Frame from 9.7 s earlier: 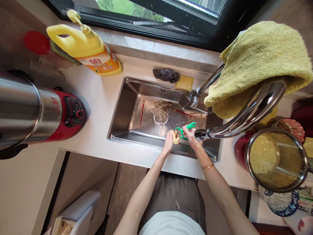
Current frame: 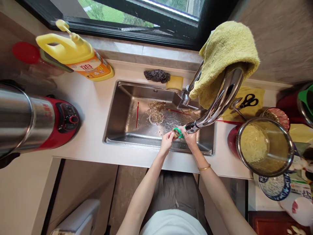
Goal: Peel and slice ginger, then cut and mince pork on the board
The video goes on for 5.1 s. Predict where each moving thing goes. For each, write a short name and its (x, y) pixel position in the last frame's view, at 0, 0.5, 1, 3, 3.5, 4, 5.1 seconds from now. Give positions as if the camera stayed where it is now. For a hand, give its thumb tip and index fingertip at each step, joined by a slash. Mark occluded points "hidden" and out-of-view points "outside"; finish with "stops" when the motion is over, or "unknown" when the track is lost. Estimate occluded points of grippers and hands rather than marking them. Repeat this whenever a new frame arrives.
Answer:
green peeler: (179, 133) (179, 130) (178, 127) hidden hidden (192, 134) (184, 129)
peeled yellow ginger piece: (174, 134) (167, 133) (169, 132) (175, 132) (182, 128) (177, 130) (176, 137)
left hand: (175, 132)/(178, 133) (166, 132)/(168, 132) (165, 131)/(168, 132) (178, 137)/(178, 133) (186, 133)/(184, 126) (183, 134)/(179, 130) (177, 140)/(178, 136)

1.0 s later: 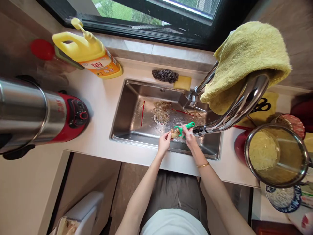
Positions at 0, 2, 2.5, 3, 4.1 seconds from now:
green peeler: (184, 129) hidden hidden (198, 136) (189, 131)
peeled yellow ginger piece: (175, 133) (181, 134) (188, 130) (183, 132) (182, 138)
left hand: (171, 132)/(173, 133) (184, 139)/(184, 135) (193, 135)/(190, 128) (189, 136)/(185, 132) (183, 142)/(183, 138)

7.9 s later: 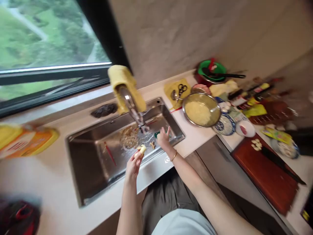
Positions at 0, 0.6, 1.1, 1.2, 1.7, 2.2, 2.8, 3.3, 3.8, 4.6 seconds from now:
peeled yellow ginger piece: (142, 149) (215, 152) (235, 157) (234, 158) (234, 160) (234, 161) (234, 161) (239, 156) (250, 160) (249, 158)
black kitchen knife: (281, 163) (281, 163) (277, 162) (284, 165) (269, 171) (266, 168) (258, 164) (262, 165) (264, 165) (267, 166)
knobby tan ginger piece: hidden hidden hidden hidden hidden hidden hidden hidden (205, 133) (215, 134)
left hand: (140, 153)/(138, 150) (233, 161)/(227, 156) (260, 163)/(253, 162) (259, 164)/(254, 164) (259, 165)/(255, 165) (257, 164)/(254, 164) (259, 165)/(254, 165) (272, 160)/(265, 154) (208, 135)/(207, 137) (258, 160)/(252, 163)
right hand: (152, 135)/(153, 132) (280, 180)/(285, 174) (291, 177)/(289, 172) (295, 180)/(293, 178) (279, 183)/(272, 187) (277, 182)/(271, 187) (269, 175)/(260, 179) (274, 180)/(264, 182) unknown

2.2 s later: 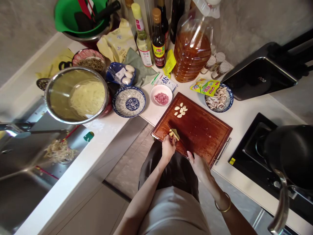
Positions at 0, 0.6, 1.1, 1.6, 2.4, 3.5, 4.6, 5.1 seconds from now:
peeled yellow ginger piece: (174, 134) (174, 135) (165, 132) (177, 132) stops
knobby tan ginger piece: hidden hidden hidden (104, 126) (112, 123) stops
left hand: (174, 138)/(174, 138) (175, 139)/(174, 139) (162, 138)/(163, 131) (109, 127)/(111, 129) (177, 132)/(177, 136) stops
right hand: (189, 153)/(190, 157) (186, 145)/(186, 149) (188, 150)/(186, 152) unknown

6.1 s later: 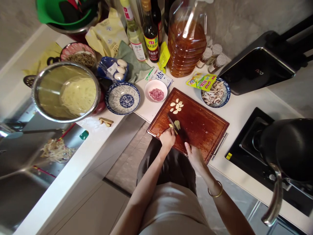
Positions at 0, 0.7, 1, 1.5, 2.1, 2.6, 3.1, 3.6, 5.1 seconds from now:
right hand: (187, 144)/(185, 147) (184, 144)/(184, 148) (182, 138)/(181, 142) (185, 147)/(183, 148) (186, 148)/(184, 150) (185, 148)/(183, 150) (181, 140)/(180, 144) (183, 144)/(182, 146) (179, 140)/(178, 143)

